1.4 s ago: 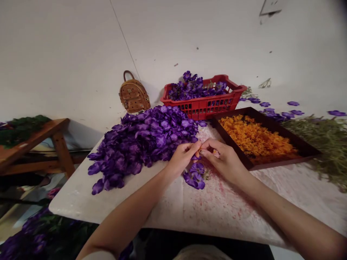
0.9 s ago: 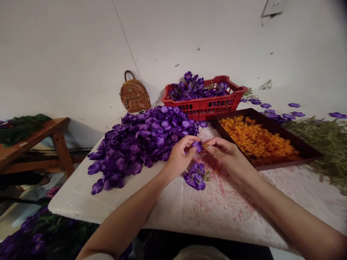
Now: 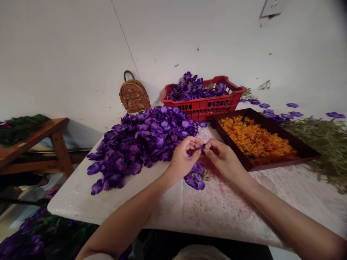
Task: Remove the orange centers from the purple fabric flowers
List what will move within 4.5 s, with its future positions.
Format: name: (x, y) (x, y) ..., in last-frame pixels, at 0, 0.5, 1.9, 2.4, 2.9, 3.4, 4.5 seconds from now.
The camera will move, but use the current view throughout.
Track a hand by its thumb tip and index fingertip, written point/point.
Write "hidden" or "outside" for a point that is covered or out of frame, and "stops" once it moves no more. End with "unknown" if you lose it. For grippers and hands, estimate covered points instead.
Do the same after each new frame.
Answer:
purple fabric petal piece: hidden hidden (170, 158) (165, 155) (176, 152) (188, 149) (200, 150)
left hand: (201, 151)/(201, 146) (200, 149)/(201, 150) (173, 160)/(176, 157) (168, 154)/(173, 150) (175, 152)/(177, 153) (187, 148)/(185, 151) (197, 153)/(199, 150)

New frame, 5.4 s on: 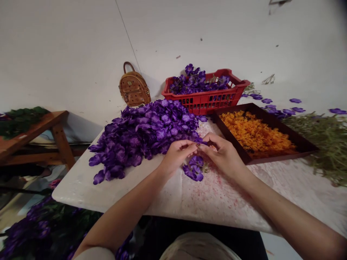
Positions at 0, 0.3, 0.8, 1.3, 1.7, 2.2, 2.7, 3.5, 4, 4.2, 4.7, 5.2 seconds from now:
green sprig with purple flowers: (195, 168) (197, 168) (196, 163) (190, 163) (191, 166) (194, 162) (191, 159) (193, 157) (198, 157) (193, 158) (195, 159) (196, 159)
purple fabric petal piece: (202, 144) (210, 134) (205, 139) (208, 136) (203, 138) (203, 139) (201, 141) (199, 139) (204, 138) (203, 138) (201, 140) (201, 145)
purple fabric petal piece: (201, 144) (210, 134) (204, 139) (207, 136) (202, 138) (202, 139) (201, 141) (199, 139) (204, 138) (202, 138) (201, 140) (201, 145)
left hand: (200, 145)/(197, 151) (202, 166)/(203, 164) (197, 149)/(197, 156) (196, 143)/(195, 148) (198, 146)/(197, 147) (197, 145)/(198, 147) (191, 139)/(189, 144) (190, 141)/(191, 141) (198, 146)/(196, 146) (194, 144)/(196, 146) (196, 146)/(201, 147) (198, 152)/(200, 155)
right hand: (199, 145)/(204, 150) (210, 138)/(214, 143) (205, 143)/(210, 147) (206, 139)/(210, 147) (203, 142)/(206, 149) (203, 142)/(207, 149) (201, 143)/(207, 151) (199, 142)/(205, 147) (203, 139)/(209, 147) (203, 140)/(206, 146) (201, 143)/(204, 150) (198, 147)/(206, 154)

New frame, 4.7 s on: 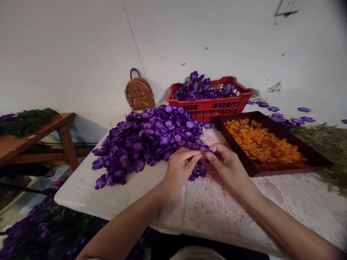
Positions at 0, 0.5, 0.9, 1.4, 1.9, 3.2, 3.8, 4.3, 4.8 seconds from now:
green sprig with purple flowers: (198, 168) (200, 168) (189, 177) (187, 173) (190, 165) (207, 176) stops
purple fabric petal piece: (205, 149) (205, 153) (194, 165) (192, 163) hidden hidden hidden hidden hidden
purple fabric petal piece: (205, 149) (205, 153) (194, 165) (192, 163) hidden hidden hidden hidden hidden
purple fabric petal piece: hidden hidden (193, 146) (191, 139) (197, 146) (195, 150) (196, 151) hidden hidden
left hand: (200, 155)/(204, 155) (202, 161)/(204, 163) (194, 148)/(198, 146) (191, 138)/(191, 140) (196, 142)/(196, 143) (189, 147)/(197, 152) (190, 149)/(198, 149) (202, 149)/(203, 150) (201, 147)/(201, 149)
right hand: (205, 152)/(208, 159) (202, 156)/(210, 163) (192, 170)/(204, 174) (194, 167)/(199, 173) (199, 145)/(204, 148) (214, 159)/(214, 155) (205, 151)/(200, 153) (204, 147)/(206, 150) (205, 149)/(203, 147)

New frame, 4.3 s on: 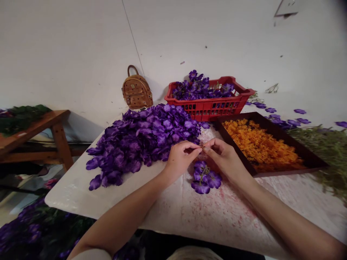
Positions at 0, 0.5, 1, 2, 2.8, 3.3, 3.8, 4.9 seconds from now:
left hand: (200, 149)/(202, 150) (199, 147)/(199, 150) (202, 148)/(203, 148) (197, 151)/(200, 144) (202, 149)/(199, 144) (202, 150)/(203, 153) (202, 148)/(201, 153) (164, 161)/(166, 158)
right hand: (203, 147)/(205, 150) (203, 150)/(201, 147) (207, 144)/(208, 149) (202, 150)/(208, 156) (203, 150)/(208, 156) (204, 149)/(210, 155) (206, 146)/(208, 150) (205, 148)/(210, 154)

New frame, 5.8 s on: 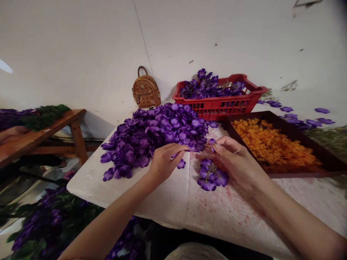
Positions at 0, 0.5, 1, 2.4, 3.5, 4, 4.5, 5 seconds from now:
green sprig with purple flowers: (211, 176) (211, 176) (211, 176) (211, 176) (210, 165) (208, 166) (209, 163) (207, 163)
purple fabric petal piece: (191, 148) (210, 150) (210, 148) (214, 148) (214, 148) (217, 144) (218, 141) (213, 144)
left hand: (183, 151)/(190, 151) (208, 147)/(205, 150) (212, 149)/(207, 152) (214, 149)/(209, 155) (203, 153)/(211, 152) (206, 148)/(210, 149) (209, 148)/(208, 149) (207, 149)/(209, 152)
right hand: (212, 143)/(218, 152) (214, 147)/(218, 153) (212, 148)/(217, 153) (213, 150)/(215, 154) (217, 152)/(222, 156) (218, 147)/(223, 153) (218, 143)/(221, 151) (214, 147)/(218, 154)

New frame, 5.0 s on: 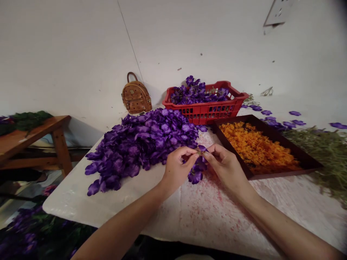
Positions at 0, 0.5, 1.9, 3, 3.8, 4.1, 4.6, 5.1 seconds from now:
green sprig with purple flowers: (197, 168) (196, 168) (178, 168) stops
orange flower center: hidden hidden hidden hidden (206, 150) (203, 151) (205, 147) (192, 145)
left hand: (197, 154)/(198, 156) (196, 156)/(198, 159) (188, 155)/(192, 150) (195, 155)/(196, 164) (191, 147)/(190, 151) (195, 152)/(194, 155) (188, 151)/(189, 155) (183, 150)/(186, 154)

